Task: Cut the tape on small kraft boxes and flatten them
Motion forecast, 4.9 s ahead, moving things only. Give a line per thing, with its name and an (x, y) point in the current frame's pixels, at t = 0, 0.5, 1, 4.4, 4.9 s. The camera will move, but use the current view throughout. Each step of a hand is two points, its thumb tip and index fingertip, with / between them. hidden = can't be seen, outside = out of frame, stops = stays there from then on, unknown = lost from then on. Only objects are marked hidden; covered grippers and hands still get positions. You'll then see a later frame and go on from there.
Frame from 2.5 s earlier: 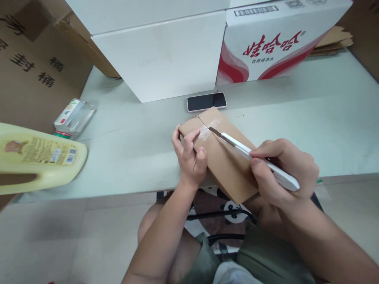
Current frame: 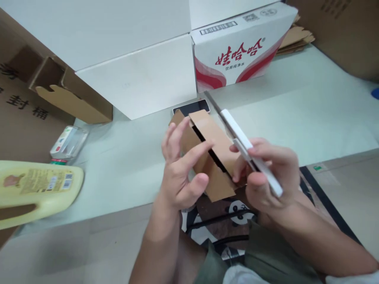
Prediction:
white utility knife: (244, 145) (240, 125) stops
small kraft box: (210, 154) (181, 136) (178, 138) (183, 142) (180, 142)
left hand: (206, 176)/(216, 147) (130, 146)/(153, 145) (143, 146)/(142, 150) (141, 143)/(147, 143) (147, 146)/(148, 142)
right hand: (255, 184)/(248, 155) (230, 139)/(234, 126) (214, 156)/(208, 140) (224, 138)/(227, 118) (222, 143)/(227, 124)

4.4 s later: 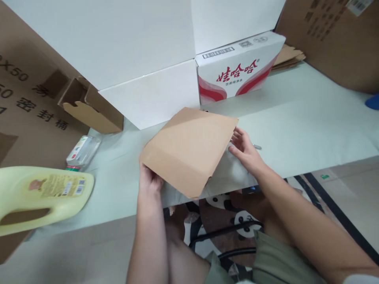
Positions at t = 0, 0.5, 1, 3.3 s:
small kraft box: (188, 150) (186, 150) (182, 149) (208, 173)
left hand: (150, 150)/(155, 150) (156, 153)/(157, 149) (158, 153)/(156, 149) (172, 153)/(175, 153)
right hand: (227, 146)/(229, 127) (225, 150)/(229, 133) (219, 159)/(218, 145) (238, 147)/(236, 134)

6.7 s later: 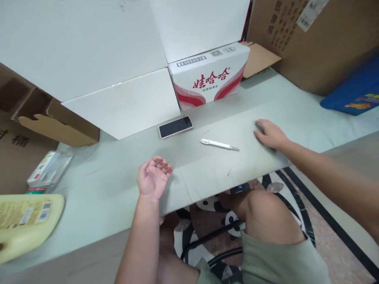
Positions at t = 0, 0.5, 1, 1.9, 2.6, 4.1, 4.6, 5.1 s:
white utility knife: (219, 144) (217, 143) (151, 146) (138, 141) (238, 163) (235, 158) (239, 154) (235, 152)
small kraft box: (58, 122) (58, 122) (58, 122) (101, 162) (184, 160) (189, 160) (190, 160) (175, 149)
left hand: (149, 161)/(158, 160) (132, 169)/(143, 168) (65, 200)/(80, 197) (32, 226)/(40, 223) (130, 172)/(139, 155) (154, 163)/(143, 146) (155, 168)/(159, 156) (133, 163)/(138, 155)
right hand: (254, 131)/(254, 124) (223, 151)/(221, 143) (130, 164)/(134, 163) (76, 166)/(96, 167) (215, 156)/(207, 153) (213, 159)/(215, 151) (219, 154)/(213, 145) (220, 147)/(214, 146)

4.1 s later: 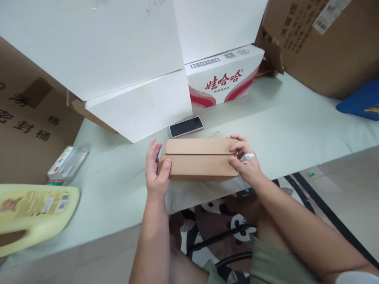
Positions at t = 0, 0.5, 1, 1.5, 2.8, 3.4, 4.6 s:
white utility knife: (246, 159) (253, 156) (248, 153) (240, 180) (246, 166) (256, 177) (264, 194)
small kraft box: (200, 159) (201, 159) (185, 148) (190, 136) (201, 159) stops
left hand: (169, 159)/(159, 143) (170, 165)/(173, 154) (148, 159)/(151, 152) unknown
right hand: (227, 157)/(228, 151) (234, 153)/(227, 144) (233, 147)/(226, 145) (228, 181)/(214, 154) (242, 170)/(240, 160) (242, 177)/(252, 177) (250, 188)/(258, 201)

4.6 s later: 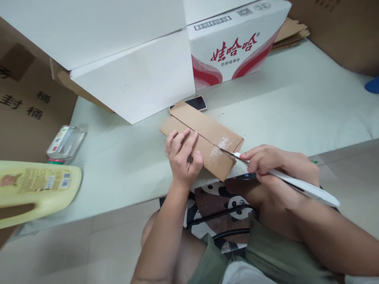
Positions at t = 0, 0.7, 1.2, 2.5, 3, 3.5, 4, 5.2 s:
white utility knife: (278, 176) (241, 131) (229, 122) (229, 122) (229, 122) (229, 122) (229, 122) (212, 124)
small kraft box: (203, 140) (190, 143) (188, 136) (179, 149) (185, 137) (296, 97) outside (262, 37)
left hand: (195, 150)/(197, 134) (173, 154)/(173, 137) (161, 148)/(158, 145) (144, 147)/(148, 148) (145, 143)/(147, 141) (135, 146)/(144, 141) (159, 140)/(161, 141) (128, 159)/(121, 164)
right hand: (256, 170)/(264, 184) (235, 135)/(231, 125) (221, 155)/(214, 147) (227, 136)/(229, 128) (229, 136)/(226, 134) (309, 133)/(317, 138) (330, 47)/(341, 48) (212, 138)/(207, 131)

